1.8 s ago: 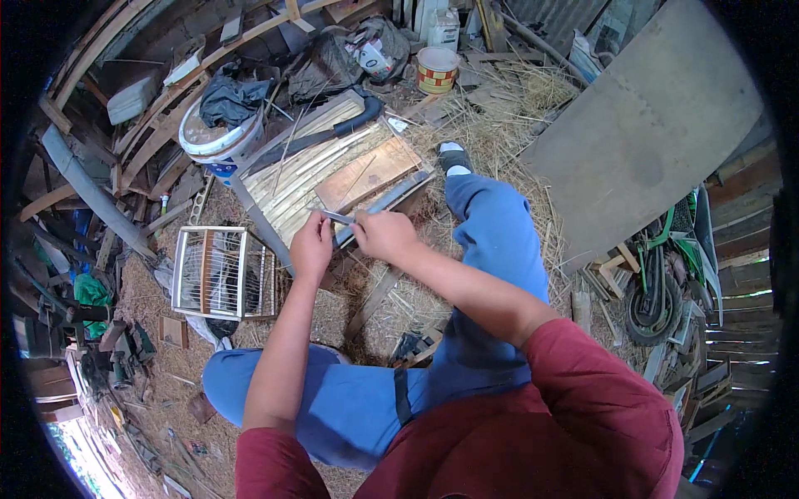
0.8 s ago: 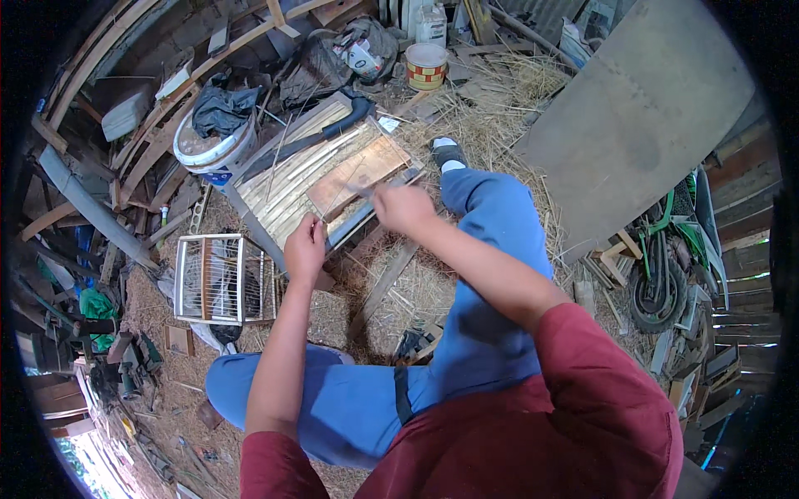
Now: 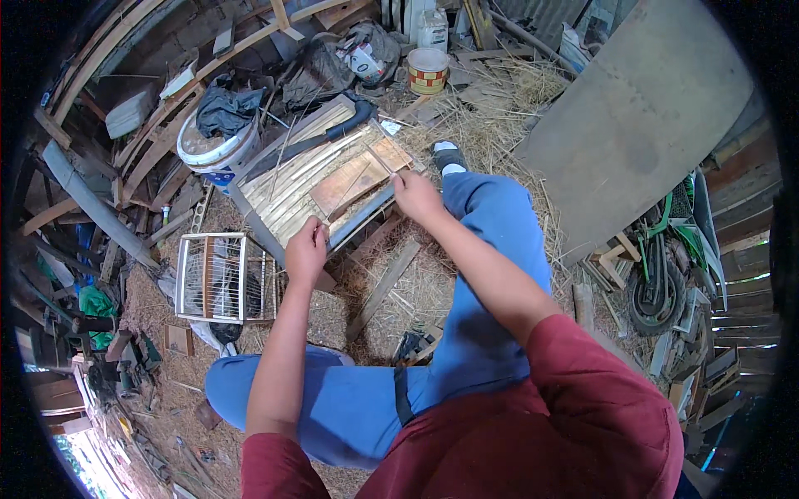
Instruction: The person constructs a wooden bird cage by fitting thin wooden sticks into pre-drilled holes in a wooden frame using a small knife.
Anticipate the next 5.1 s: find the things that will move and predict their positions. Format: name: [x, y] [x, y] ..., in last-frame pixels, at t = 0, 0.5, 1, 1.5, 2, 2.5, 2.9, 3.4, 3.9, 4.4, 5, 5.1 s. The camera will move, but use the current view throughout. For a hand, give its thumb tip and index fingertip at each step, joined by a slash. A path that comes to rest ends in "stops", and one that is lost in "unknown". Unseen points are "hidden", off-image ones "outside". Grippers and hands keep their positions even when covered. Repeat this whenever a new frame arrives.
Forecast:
small knife: [386, 167] [382, 170] [378, 174] [354, 195] [362, 188] [379, 172] [341, 211] [336, 222] [339, 214] [342, 213] [366, 186] [365, 186]
right hand: [394, 175]/[399, 186] [385, 178]/[390, 185] [381, 182]/[385, 191] [361, 203]/[366, 210] [368, 196]/[372, 202] [382, 183]/[383, 190] [352, 216]/[357, 221] [350, 224]/[355, 230] [353, 218]/[356, 222] [355, 216]/[359, 222] [371, 196]/[376, 203] [376, 189]/[379, 195]

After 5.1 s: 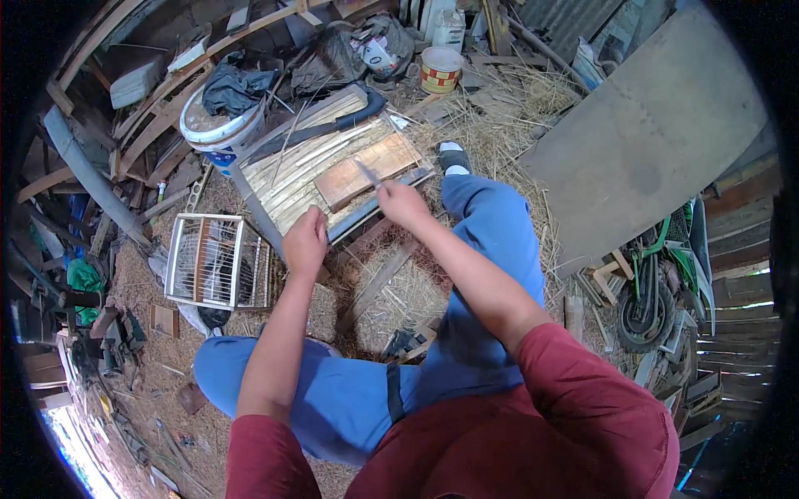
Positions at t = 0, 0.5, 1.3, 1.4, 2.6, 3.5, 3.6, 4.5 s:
small knife: [372, 178] [400, 155] [372, 178] [379, 172] [350, 200] [350, 199] [346, 200] [360, 190]
right hand: [383, 183]/[385, 190] [399, 164]/[399, 175] [376, 185]/[376, 198] [378, 184]/[378, 197] [364, 202]/[366, 212] [362, 202]/[364, 211] [360, 204]/[363, 214] [366, 199]/[369, 209]

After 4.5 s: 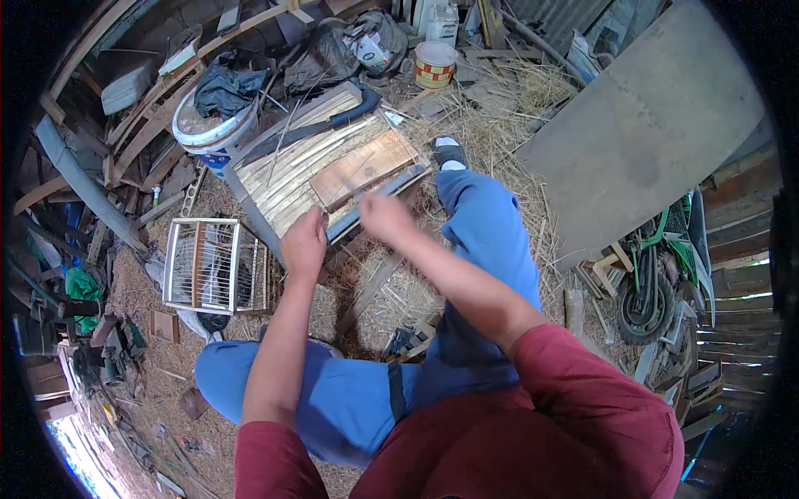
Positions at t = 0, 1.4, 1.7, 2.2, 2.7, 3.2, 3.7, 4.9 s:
small knife: [355, 190] [358, 189] [366, 173] [338, 207] [342, 201] [365, 176] [347, 203] [376, 168]
right hand: [361, 199]/[364, 208] [363, 197]/[367, 207] [369, 188]/[369, 197] [352, 209]/[356, 216] [354, 209]/[362, 215] [373, 191]/[379, 191] [366, 207]/[374, 206] [385, 184]/[391, 185]

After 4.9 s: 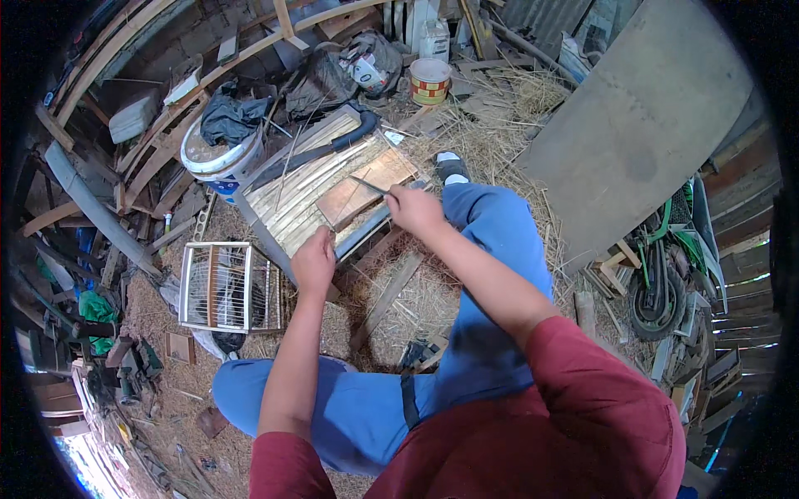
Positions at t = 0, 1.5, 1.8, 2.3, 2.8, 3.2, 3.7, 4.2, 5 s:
small knife: [376, 188] [376, 193] [375, 198] [387, 184] [375, 211] [380, 191] [389, 189] [392, 186] [387, 193]
right hand: [386, 204]/[392, 204] [387, 208]/[394, 209] [390, 207]/[396, 207] [393, 200]/[401, 200] [383, 221]/[389, 218] [387, 211]/[393, 212] [395, 207]/[401, 205] [395, 210]/[402, 207] [399, 202]/[406, 204]

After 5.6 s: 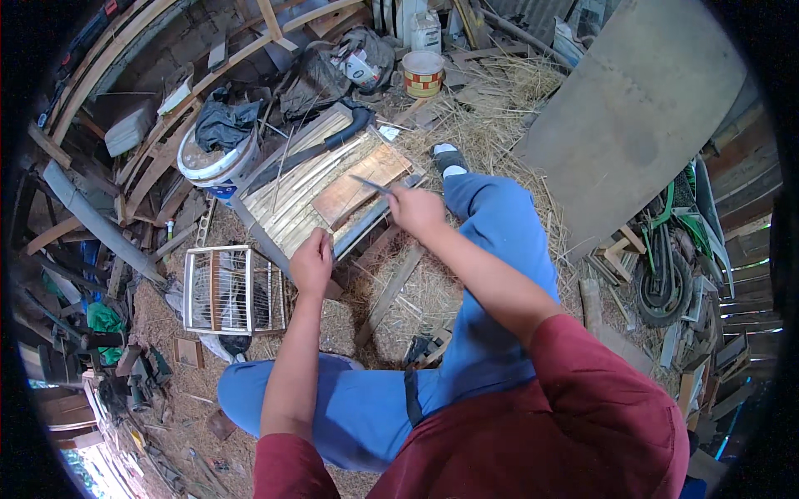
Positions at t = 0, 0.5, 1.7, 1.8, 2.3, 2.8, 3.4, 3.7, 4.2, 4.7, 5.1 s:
small knife: [377, 187] [381, 191] [367, 197] [378, 184] [350, 221] [369, 191] [355, 200] [348, 210] [366, 193] [351, 221] [354, 215]
right hand: [385, 204]/[392, 202] [390, 202]/[397, 203] [379, 201]/[381, 207] [384, 195]/[385, 203] [367, 220]/[370, 225] [373, 204]/[375, 213] [359, 212]/[363, 220] [354, 221]/[358, 229] [373, 201]/[376, 210] [363, 222]/[365, 228] [367, 218]/[372, 225]

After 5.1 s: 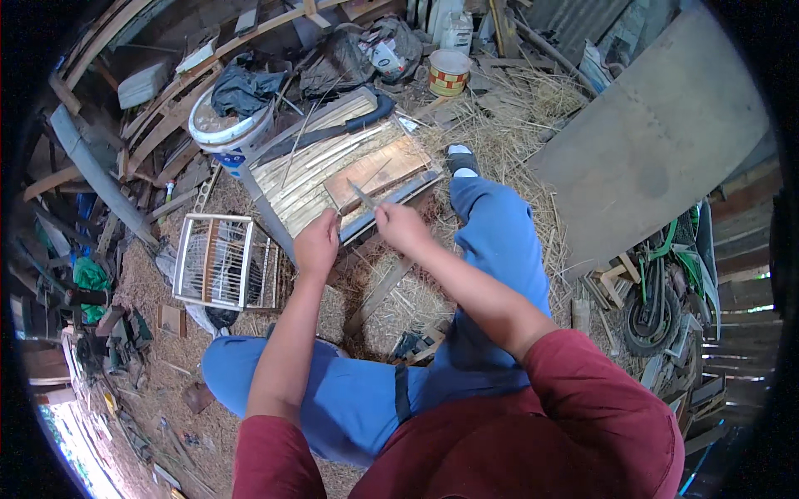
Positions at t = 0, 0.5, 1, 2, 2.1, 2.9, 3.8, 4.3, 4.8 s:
small knife: [367, 201] [379, 183] [362, 200] [388, 171] [384, 175] [394, 171] [382, 180] [377, 186] [397, 168]
right hand: [380, 206]/[383, 214] [382, 194]/[382, 204] [371, 210]/[373, 219] [392, 178]/[393, 186] [388, 185]/[389, 193] [397, 181]/[398, 188] [387, 189]/[388, 198] [387, 192]/[389, 199] [400, 179]/[402, 186]

